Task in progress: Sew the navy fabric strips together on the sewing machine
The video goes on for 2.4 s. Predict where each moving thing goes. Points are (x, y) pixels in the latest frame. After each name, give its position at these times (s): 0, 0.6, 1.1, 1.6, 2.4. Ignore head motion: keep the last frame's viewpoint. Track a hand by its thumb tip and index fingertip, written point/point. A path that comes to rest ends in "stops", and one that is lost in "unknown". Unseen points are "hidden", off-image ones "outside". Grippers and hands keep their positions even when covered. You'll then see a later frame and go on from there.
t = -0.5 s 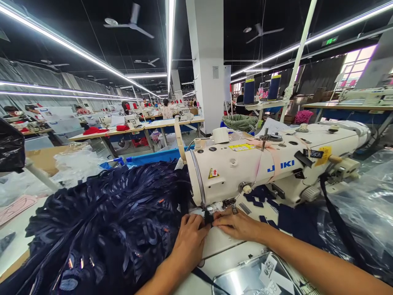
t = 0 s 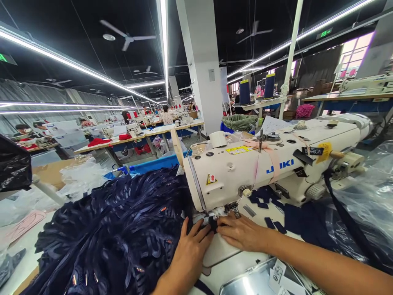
navy fabric strip: (212, 224) (211, 222) (207, 222) (198, 216) (200, 217)
left hand: (199, 248)/(215, 237) (199, 245)/(214, 234) (196, 235)/(213, 227) (202, 230)/(205, 224) (203, 226)/(207, 217)
right hand: (223, 235)/(218, 234) (224, 235)/(217, 232) (224, 232)/(217, 225) unknown

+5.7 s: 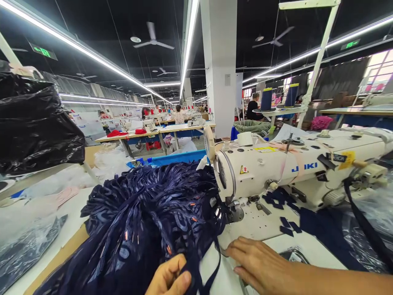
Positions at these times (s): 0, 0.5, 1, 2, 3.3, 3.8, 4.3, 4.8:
navy fabric strip: hidden hidden (240, 218) (232, 221) (230, 217) (231, 217) (230, 214) (229, 213)
small navy fabric tab: hidden hidden hidden (253, 214) (232, 212) (234, 213) hidden hidden
right hand: (235, 277)/(227, 270) (190, 197)/(190, 196) (264, 193)/(264, 195) (252, 225)/(253, 226) (239, 216)/(234, 216) (244, 221)/(236, 221) (243, 217)/(233, 217) (242, 215)/(233, 214)

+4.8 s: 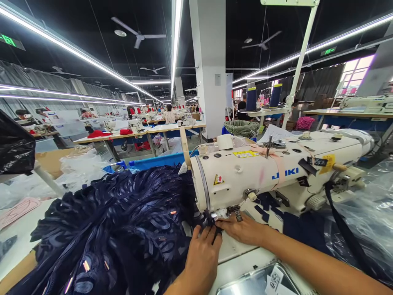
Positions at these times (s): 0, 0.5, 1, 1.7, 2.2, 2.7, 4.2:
navy fabric strip: (210, 225) (210, 221) (208, 227) (209, 226) (207, 222) (207, 223) (200, 216)
left hand: (213, 246)/(221, 236) (213, 238)/(221, 228) (197, 239)/(212, 238) (201, 243)/(217, 236) (200, 241)/(215, 234) (199, 238)/(215, 233) (198, 225)/(205, 221)
right hand: (224, 227)/(215, 225) (222, 222)/(215, 223) (221, 235)/(215, 233) (222, 235)/(215, 235) (221, 238)/(216, 236) (221, 238)/(213, 232) (220, 223)/(217, 220)

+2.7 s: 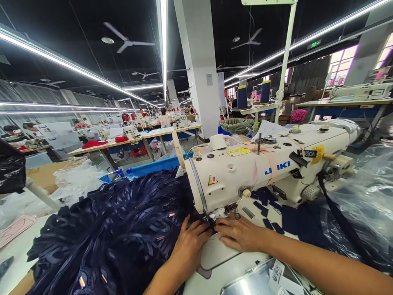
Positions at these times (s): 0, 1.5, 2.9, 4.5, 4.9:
navy fabric strip: (208, 224) (201, 217) hidden hidden hidden
navy fabric strip: hidden hidden outside (215, 224) (215, 233)
small navy fabric tab: hidden hidden hidden (252, 191) (227, 227)
left hand: (201, 240)/(217, 233) (199, 227)/(206, 222) (153, 286)/outside (218, 244)/(225, 250) (213, 258)/(225, 255)
right hand: (223, 238)/(215, 232) (220, 223)/(217, 220) (225, 222)/(216, 222) (257, 200)/(255, 200) (232, 232)/(233, 235)

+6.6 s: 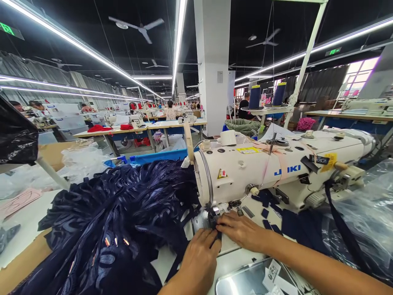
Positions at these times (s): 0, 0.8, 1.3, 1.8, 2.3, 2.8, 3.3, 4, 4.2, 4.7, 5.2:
navy fabric strip: (214, 226) (214, 219) (213, 218) (209, 219) (210, 218) (210, 218) (211, 218) (208, 218) (203, 213) stops
left hand: (207, 254)/(221, 247) (211, 241)/(220, 233) (213, 233)/(221, 227) (201, 230)/(214, 227) (200, 234)/(215, 227) (201, 233)/(216, 228) (202, 237)/(214, 227) (195, 225)/(211, 220) (200, 221)/(207, 221) (199, 220)/(206, 215) (198, 219)/(205, 215)
right hand: (225, 230)/(216, 229) (225, 222)/(214, 219) (224, 220)/(214, 216) (221, 229)/(213, 226) (223, 226)/(213, 226) (222, 228)/(215, 228) (222, 227)/(215, 227) (221, 218)/(215, 215) (218, 208)/(211, 206) (221, 215)/(219, 217) (219, 217)/(215, 214)

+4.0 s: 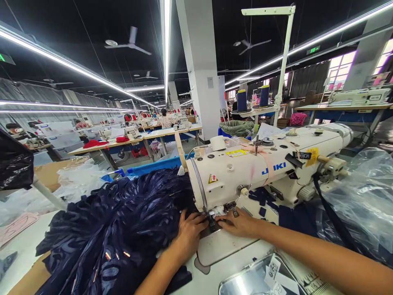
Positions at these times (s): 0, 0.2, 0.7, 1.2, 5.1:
navy fabric strip: (208, 223) (202, 219) (200, 219) (203, 219) hidden
left hand: (195, 232)/(211, 225) (200, 227)/(207, 227) (199, 226)/(205, 220) (197, 226)/(204, 221) (181, 281)/(188, 293)
right hand: (221, 221)/(215, 219) (217, 212)/(211, 211) (219, 219)/(218, 221) (218, 221)/(214, 219) (222, 257)/(208, 238)

